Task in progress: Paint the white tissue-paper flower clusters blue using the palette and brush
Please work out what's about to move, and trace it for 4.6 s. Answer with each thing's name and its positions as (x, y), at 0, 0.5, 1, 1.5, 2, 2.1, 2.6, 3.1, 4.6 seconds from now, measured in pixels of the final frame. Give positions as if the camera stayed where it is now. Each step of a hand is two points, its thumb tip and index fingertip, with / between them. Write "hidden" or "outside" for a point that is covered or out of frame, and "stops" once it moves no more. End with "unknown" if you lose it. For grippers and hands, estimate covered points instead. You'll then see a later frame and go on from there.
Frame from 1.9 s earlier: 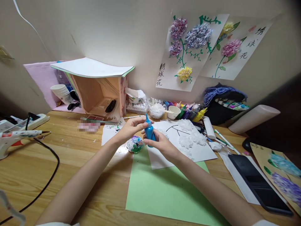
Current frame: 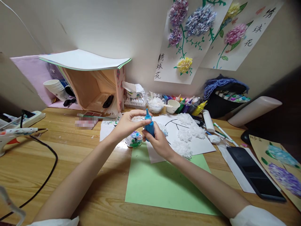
blue paint bottle: (149, 127) (148, 127) (148, 127) (148, 127) (145, 130) (145, 131) (166, 115) (197, 85) hidden
left hand: (154, 122)/(152, 116) (151, 122)/(149, 114) (152, 124)/(150, 117) (151, 121)/(148, 118) (150, 122)/(149, 121) (150, 123)/(151, 122) (148, 114)/(149, 103) (168, 126)/(169, 125) (182, 123)/(182, 126)
right hand: (143, 130)/(145, 129) (142, 131)/(143, 129) (141, 132)/(142, 129) (143, 133)/(142, 128) (144, 133)/(140, 127) (146, 134)/(139, 129) (164, 119)/(160, 111) (191, 89)/(193, 85) (194, 98)/(190, 97)

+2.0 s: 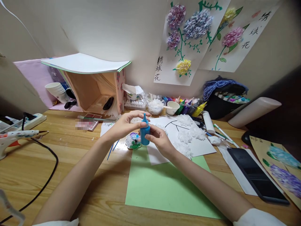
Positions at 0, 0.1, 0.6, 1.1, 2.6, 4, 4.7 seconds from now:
blue paint bottle: (145, 132) (145, 133) (165, 117) (196, 86) hidden hidden hidden
white paint bottle: hidden hidden hidden hidden hidden (133, 116) (139, 121)
left hand: (149, 124)/(148, 123) (149, 125)/(150, 124) (148, 117)/(149, 105) (168, 128)/(168, 127) (182, 125)/(181, 127) (137, 112)/(133, 115) (145, 128)/(145, 123)
right hand: (144, 135)/(140, 129) (145, 135)/(139, 131) (164, 121)/(159, 113) (191, 90)/(192, 87) (194, 99)/(190, 98) (148, 120)/(145, 115) (136, 129)/(135, 125)

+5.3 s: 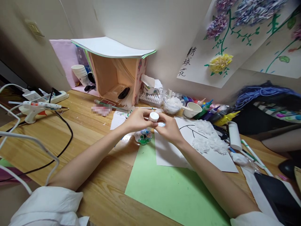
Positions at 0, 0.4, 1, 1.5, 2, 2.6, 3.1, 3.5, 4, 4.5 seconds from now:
white paint bottle: (153, 118) (154, 118) (154, 119) (155, 119) (154, 119) (155, 117) (165, 110) (155, 112) (153, 109) (155, 112)
left hand: (158, 125)/(161, 120) (156, 124)/(158, 122) (155, 123)/(158, 123) (155, 123)/(156, 125) (154, 123)/(156, 125) (157, 122)/(160, 120) (148, 106)/(150, 105) (163, 118)/(161, 110) (158, 109)/(154, 113) (163, 116)/(155, 114)
right hand: (154, 125)/(149, 119) (153, 124)/(150, 121) (153, 123)/(151, 123) (154, 123)/(151, 122) (153, 123)/(151, 122) (152, 122)/(151, 119) (165, 106)/(164, 107) (160, 108)/(155, 111) (153, 113)/(151, 117) (153, 119)/(154, 115)

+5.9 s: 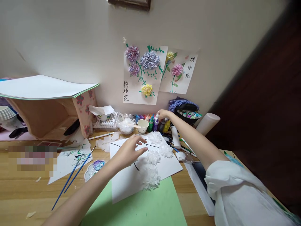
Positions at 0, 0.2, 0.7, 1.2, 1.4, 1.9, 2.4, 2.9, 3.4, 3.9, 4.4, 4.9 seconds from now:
flower-shaped paint palette: (95, 170) (95, 170) (95, 170) (95, 170) (95, 170) (95, 170) (99, 174) (95, 160) (94, 160) (95, 162) stops
thin blue paintbrush: (66, 184) (66, 184) (53, 197) (43, 202) (44, 197) (48, 175) (56, 166) (62, 163) (57, 170) (59, 169) (60, 168) (63, 169)
left hand: (147, 147)/(146, 145) (142, 146)/(141, 143) (85, 164)/(79, 168) (74, 175)/(72, 172) (75, 169)/(68, 172) (91, 155)/(87, 165) (89, 176)/(81, 182) (83, 162)/(76, 164) (80, 162)/(74, 165) (81, 163)/(74, 166) (83, 164)/(75, 166) (84, 164)/(75, 166)
right hand: (154, 119)/(155, 118) (154, 119)/(155, 119) (135, 116)/(133, 116) (88, 158)/(87, 162) (89, 158)/(88, 160) (88, 155)/(87, 160) (99, 143)/(101, 144) (102, 141)/(105, 143) (101, 145)/(101, 148) (101, 147)/(102, 150) stops

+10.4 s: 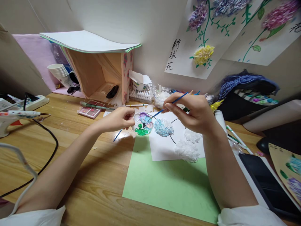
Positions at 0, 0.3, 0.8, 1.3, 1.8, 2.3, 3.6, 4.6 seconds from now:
thin blue paintbrush: (167, 106) (167, 107) (165, 110) (164, 110) (165, 109) (164, 108) (167, 105) (174, 101)
right hand: (166, 106)/(164, 112) (166, 107)/(164, 113) (164, 108)/(163, 114) (164, 108)/(162, 114) (164, 108)/(162, 113) (163, 109)/(161, 114) (166, 104)/(164, 109) (175, 99)/(172, 103)

